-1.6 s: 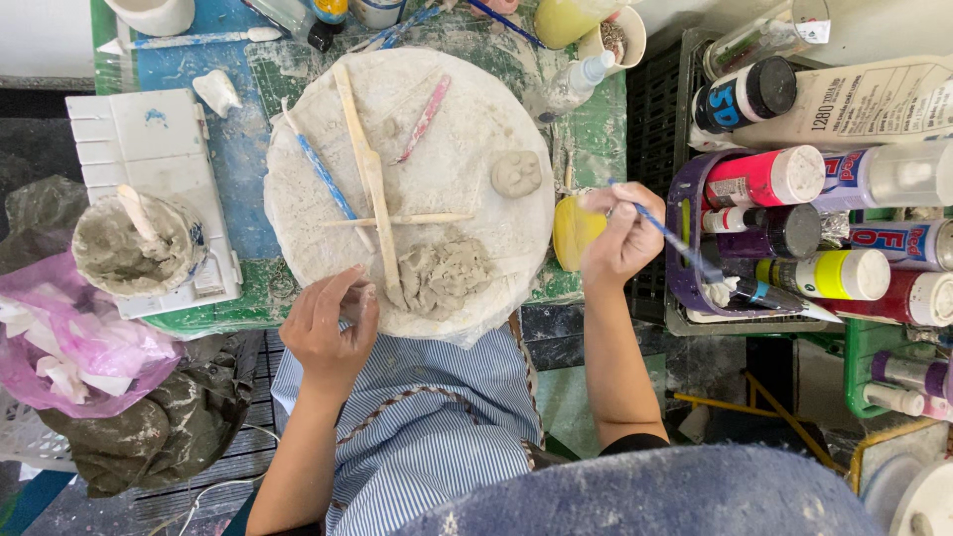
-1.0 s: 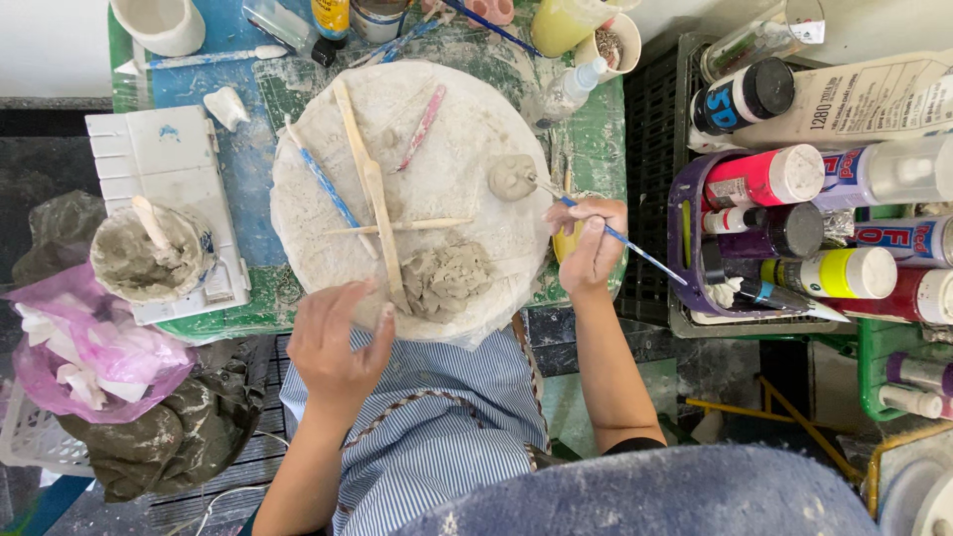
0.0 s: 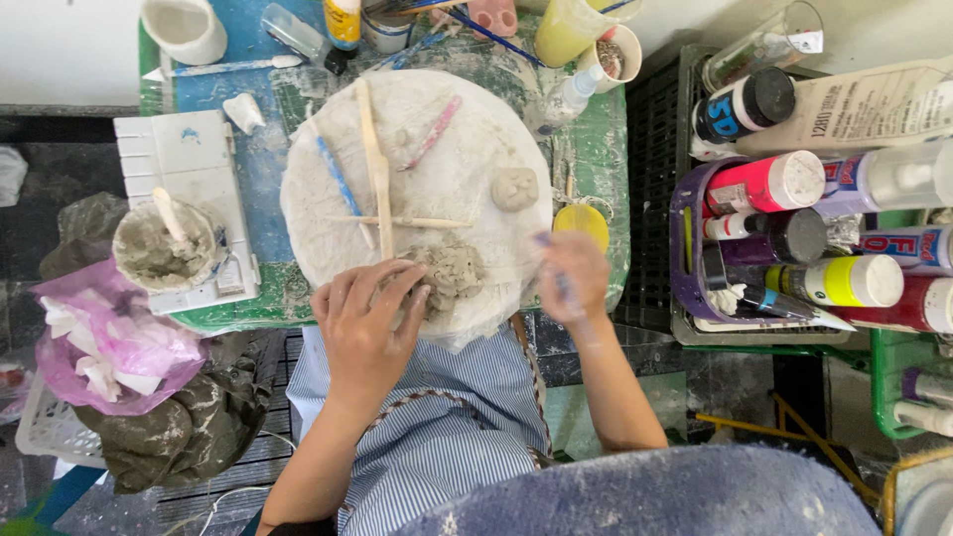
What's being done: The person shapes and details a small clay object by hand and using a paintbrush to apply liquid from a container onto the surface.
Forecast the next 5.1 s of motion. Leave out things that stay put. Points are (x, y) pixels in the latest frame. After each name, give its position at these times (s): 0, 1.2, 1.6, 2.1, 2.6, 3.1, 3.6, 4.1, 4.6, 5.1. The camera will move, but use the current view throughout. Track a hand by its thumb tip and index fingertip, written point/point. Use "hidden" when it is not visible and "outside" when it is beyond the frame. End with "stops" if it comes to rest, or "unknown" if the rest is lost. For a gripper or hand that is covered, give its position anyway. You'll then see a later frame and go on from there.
blue paintbrush: (560, 280) (468, 269) (445, 272) stops
small piece of gray clay: hidden (447, 281) (452, 308) (456, 312) (478, 310) (429, 295) (436, 315) (435, 322) (370, 304) (417, 318)
left hand: (423, 295)/(420, 269) (432, 304)/(430, 279) (446, 318)/(443, 305) (451, 327)/(456, 309) (433, 326)/(440, 301) (403, 320)/(403, 296) (430, 325)/(423, 282) (431, 331)/(410, 285) (367, 313)/(344, 287) (411, 327)/(382, 307)
right hand: (544, 260)/(536, 246) (463, 284)/(461, 268) (459, 317)/(463, 302) (466, 317)/(470, 305) (489, 308)/(487, 306) (444, 308)/(440, 297) (434, 336)/(442, 309) (452, 330)/(457, 300) (412, 287)/(417, 264) (422, 326)/(429, 307)

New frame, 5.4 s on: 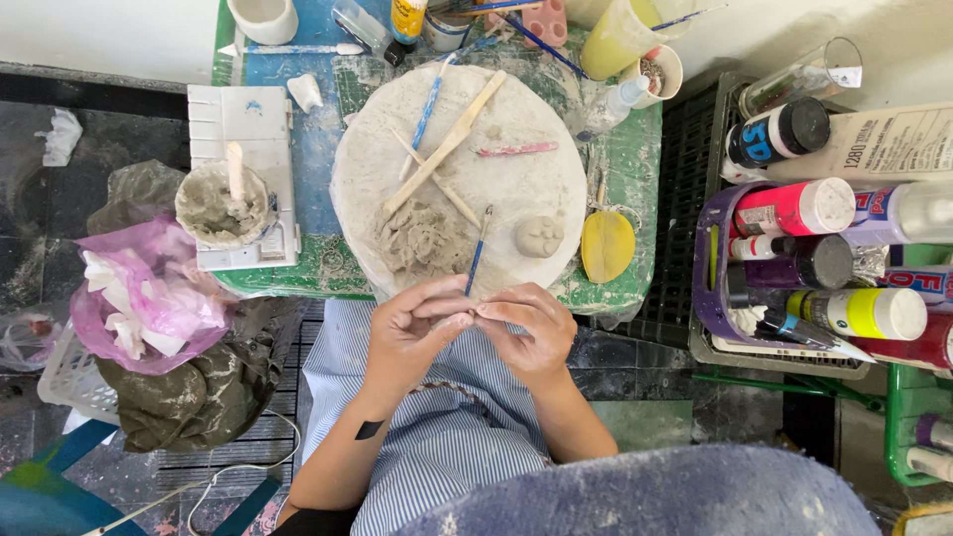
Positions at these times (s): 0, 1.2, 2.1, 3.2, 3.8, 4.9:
short flat wooden stick: (235, 171) (235, 171) (235, 171) (188, 185) (139, 243) (120, 245)
small piece of gray clay: (472, 311) (492, 313) (484, 317) hidden hidden hidden
left hand: (462, 321)/(458, 282) (481, 322)/(468, 290) (482, 326)/(474, 303) (222, 195)/(187, 166) (170, 241)/(147, 229) (392, 243)/(377, 205)
right hand: (471, 314)/(488, 303) (496, 317)/(507, 304) (492, 321)/(498, 312) (259, 172)/(244, 160) (254, 172)/(249, 173) (406, 212)/(407, 198)

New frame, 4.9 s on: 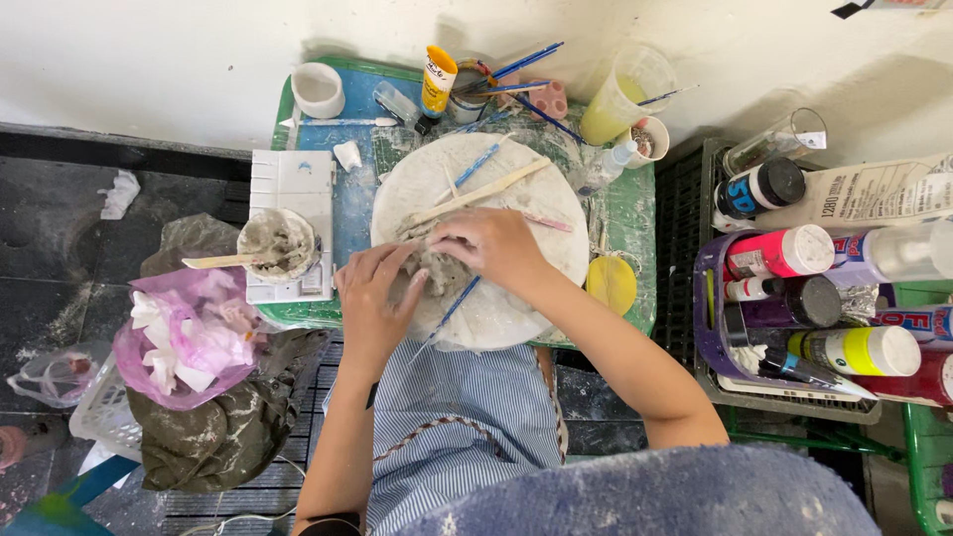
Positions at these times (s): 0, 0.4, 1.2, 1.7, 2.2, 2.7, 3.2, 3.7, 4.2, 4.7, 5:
small piece of gray clay: hidden hidden hidden (470, 294) (488, 319) (487, 310) (498, 329) (480, 341) (483, 339) (496, 345) (502, 354)
left hand: (423, 277)/(412, 243) (428, 278)/(418, 246) (438, 286)/(425, 260) (466, 312)/(464, 295) (480, 336)/(484, 325) (481, 324)/(475, 294) (486, 334)/(485, 315) (470, 349)/(469, 326) (479, 358)/(471, 337) (490, 356)/(472, 334) (498, 367)/(487, 340)
right hand: (436, 249)/(437, 238) (448, 269)/(442, 246) (461, 247)/(459, 240) (479, 303)/(468, 294) (494, 323)/(493, 316) (500, 320)/(505, 307) (505, 331)/(503, 322) (492, 354)/(490, 346) (491, 353)/(492, 345) (502, 359)/(505, 339) (507, 362)/(514, 346)

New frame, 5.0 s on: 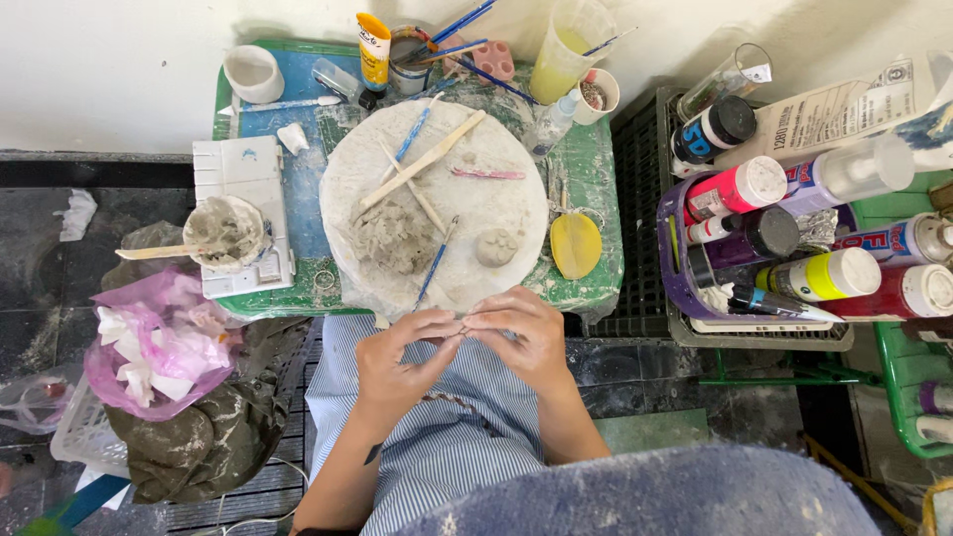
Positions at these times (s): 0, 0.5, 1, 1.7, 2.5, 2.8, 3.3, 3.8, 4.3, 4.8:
small piece of gray clay: (462, 325) (467, 318) (489, 314) (478, 307) (460, 325) (451, 321) (473, 324) (473, 312) (468, 332) (472, 340)
left hand: (459, 338)/(445, 312) (454, 330)/(439, 307) (402, 250)/(396, 238) (392, 276)/(389, 254) (390, 296)/(428, 270) (423, 299)/(446, 276) (459, 332)/(462, 319) (459, 329)/(460, 314) (466, 343)/(465, 326) (463, 347)/(466, 335)
right hand: (469, 332)/(472, 315) (478, 326)/(483, 316) (510, 316)/(504, 313) (482, 310)/(485, 300) (458, 332)/(465, 317) (456, 333)/(465, 304) (468, 336)/(486, 307) (485, 318)/(489, 303) (472, 335)/(472, 322) (473, 346)/(481, 331)

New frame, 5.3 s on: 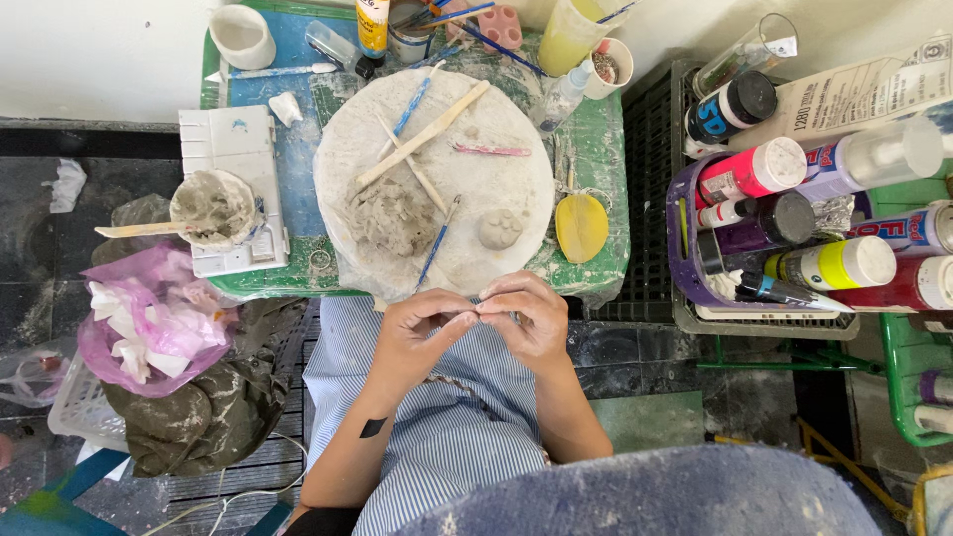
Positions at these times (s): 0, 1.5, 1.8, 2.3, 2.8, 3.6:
small piece of gray clay: (476, 311) (351, 324) hidden hidden hidden hidden
left hand: (470, 322)/(475, 311) (273, 296)/(342, 251) (350, 275)/(352, 250) (375, 242)/(363, 222) (383, 247)/(370, 228) (235, 282)/(211, 270)
right hand: (478, 316)/(487, 305) (374, 353)/(354, 335) (407, 281)/(408, 273) (392, 226)/(394, 201) (424, 203)/(419, 189) (216, 187)/(203, 181)

